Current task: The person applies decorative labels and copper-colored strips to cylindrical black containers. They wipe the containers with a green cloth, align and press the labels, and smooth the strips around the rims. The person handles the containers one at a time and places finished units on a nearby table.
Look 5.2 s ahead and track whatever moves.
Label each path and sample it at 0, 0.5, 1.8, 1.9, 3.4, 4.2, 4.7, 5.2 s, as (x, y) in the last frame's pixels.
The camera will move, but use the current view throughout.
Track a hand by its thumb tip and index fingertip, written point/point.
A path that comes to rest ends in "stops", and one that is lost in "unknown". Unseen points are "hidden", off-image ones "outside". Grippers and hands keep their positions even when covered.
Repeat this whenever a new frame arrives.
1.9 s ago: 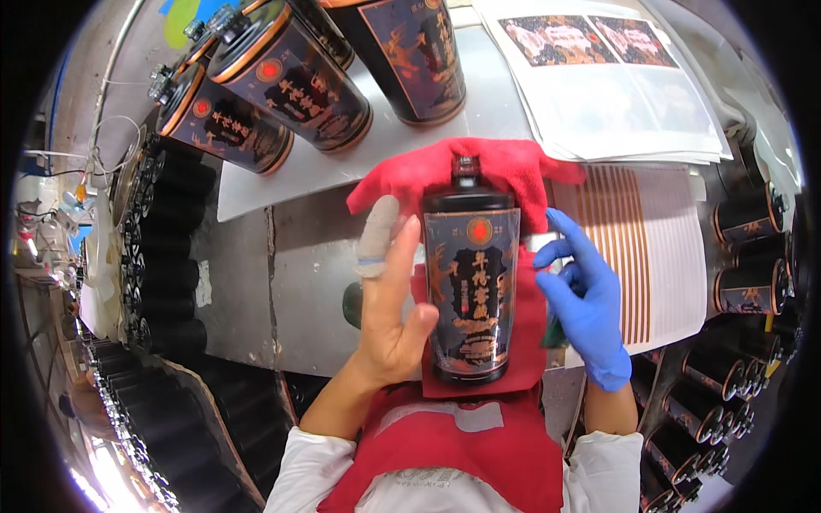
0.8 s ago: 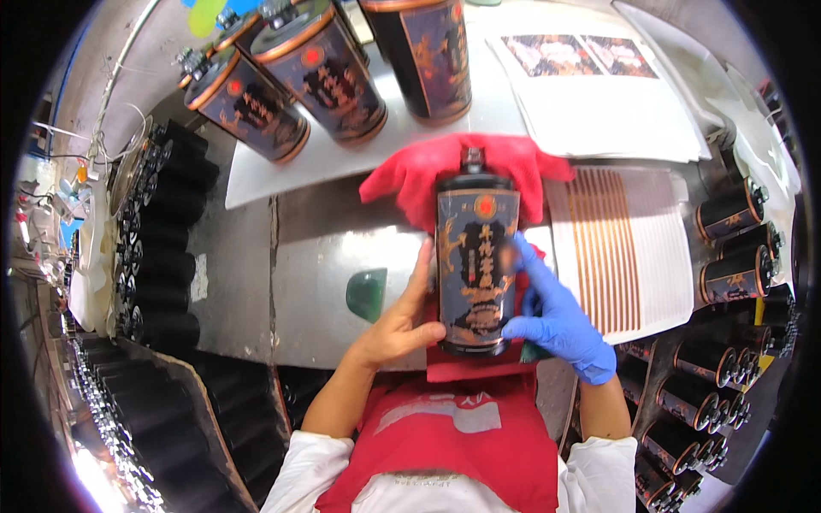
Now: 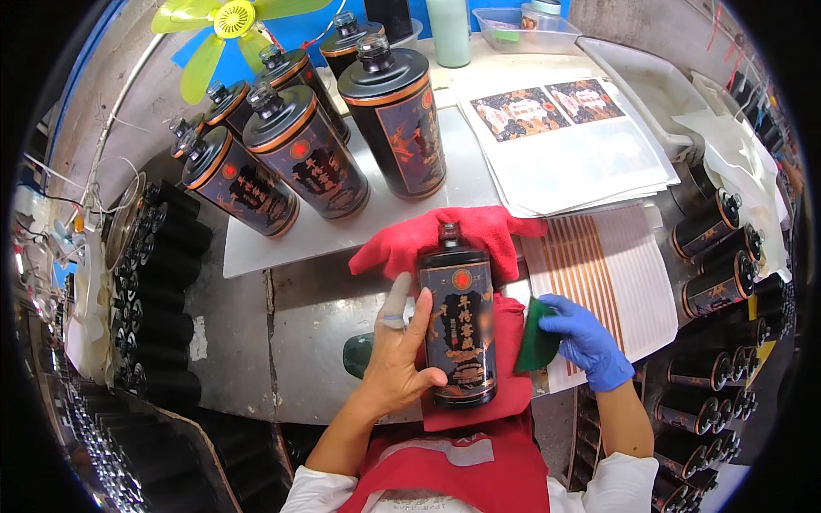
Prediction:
black bottle with decorative label: (458, 321) (454, 324) (455, 323) (454, 324) (441, 326) (456, 324) stops
green plastic scraper: (538, 335) (450, 282) (509, 338) (508, 338) (471, 263) (505, 335) (473, 257) (605, 396)
green plastic scraper: (358, 355) (362, 362) (404, 357) (404, 357) (367, 364) stops
left hand: (451, 383)/(420, 289) (369, 362)/(348, 343) (402, 343)/(390, 330) (402, 343)/(391, 331) (446, 392)/(407, 337) (458, 399)/(415, 368) (465, 404)/(407, 373) (465, 403)/(413, 322)
right hand: (552, 301)/(540, 291) (476, 313)/(461, 301) (510, 325)/(518, 303) (508, 325)/(517, 302) (486, 281)/(493, 267) (495, 357)/(499, 338) (474, 289)/(468, 268) (612, 369)/(604, 380)

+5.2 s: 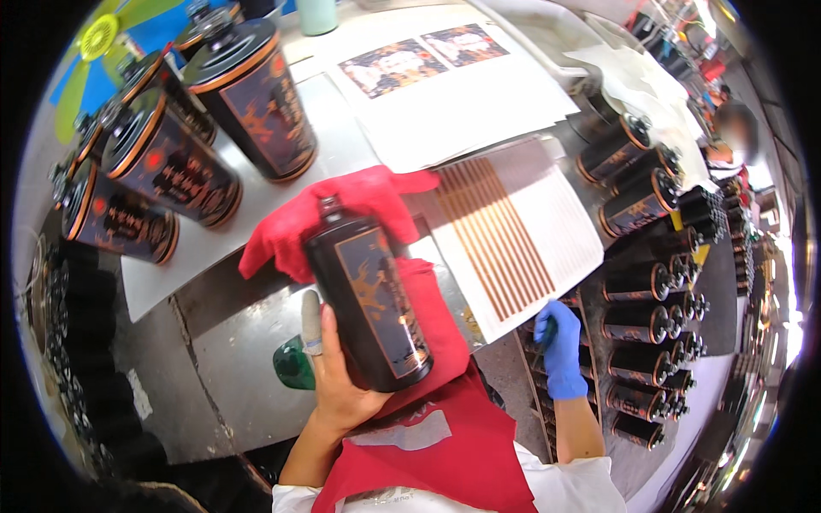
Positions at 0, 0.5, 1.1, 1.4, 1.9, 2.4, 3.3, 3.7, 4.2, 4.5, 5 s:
green plastic scraper: (548, 333) (580, 342) (614, 296) (561, 233) (542, 222) (535, 225) (513, 221) (490, 244) (437, 273) (441, 268) (427, 276)
copper-colored strip: hidden (555, 279) (488, 319) (416, 233) (408, 215) (401, 221) (395, 225) (372, 233) (342, 238) stops
left hand: (406, 379)/(322, 310) (409, 396)/(330, 324) (411, 359)/(404, 362) (318, 278)/(313, 283) (317, 255)/(314, 252) (309, 251)/(295, 254) (433, 378)/(399, 320) (435, 385)/(404, 333) (410, 395)/(348, 341) (397, 380)/(405, 345) (441, 380)/(425, 335)
right hand: (547, 306)/(542, 319) (571, 303)/(568, 308) (572, 263)/(577, 261) (529, 189)/(526, 197) (513, 179)/(512, 188) (505, 186)/(506, 194) (480, 186)/(482, 197) (446, 205)/(450, 210) (376, 231)/(383, 238) (376, 226)/(383, 233) (371, 229)/(385, 232)

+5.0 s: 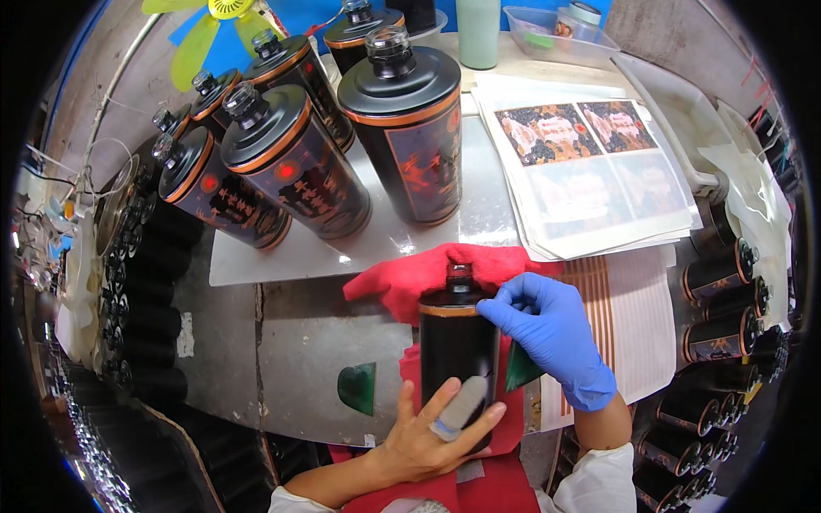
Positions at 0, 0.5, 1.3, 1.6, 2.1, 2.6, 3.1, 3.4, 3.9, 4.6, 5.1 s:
black bottle with decorative label: (459, 363) (454, 368) (450, 359) (457, 364) (454, 367) (451, 363) (452, 365) (454, 367) (454, 367) (457, 370) (457, 396)
green plastic scraper: (520, 367) (568, 355) (491, 324) (527, 328) (521, 329) (510, 328) (516, 332) (603, 388) (594, 426) (636, 466) (625, 493)
copper-colored strip: (454, 310) (456, 310) (439, 305) (458, 303) (457, 302) (451, 304) (457, 302) (460, 300) (460, 300) (460, 290) (458, 312)
copper-colored strip: hidden hidden hidden hidden hidden hidden hidden hidden hidden (634, 410) (548, 489)
left hand: (487, 453)/(493, 414) (436, 336)/(377, 270) (490, 446)/(463, 379) (459, 459)/(406, 367) (453, 455)/(410, 377) (455, 452)/(428, 394) (463, 445)/(428, 387) (423, 444)/(387, 378) (338, 411)/(334, 360) (458, 446)/(422, 379) outside/(456, 511)
right hand: (484, 306)/(495, 310) (573, 289)/(552, 313) (491, 309)/(504, 274) (527, 311)/(539, 284) (521, 312)/(530, 287) (508, 311)/(523, 282) (523, 312)/(531, 287) (629, 354)/(619, 359) (618, 388)/(611, 389) (677, 407)/(632, 414) (615, 452)/(622, 449)

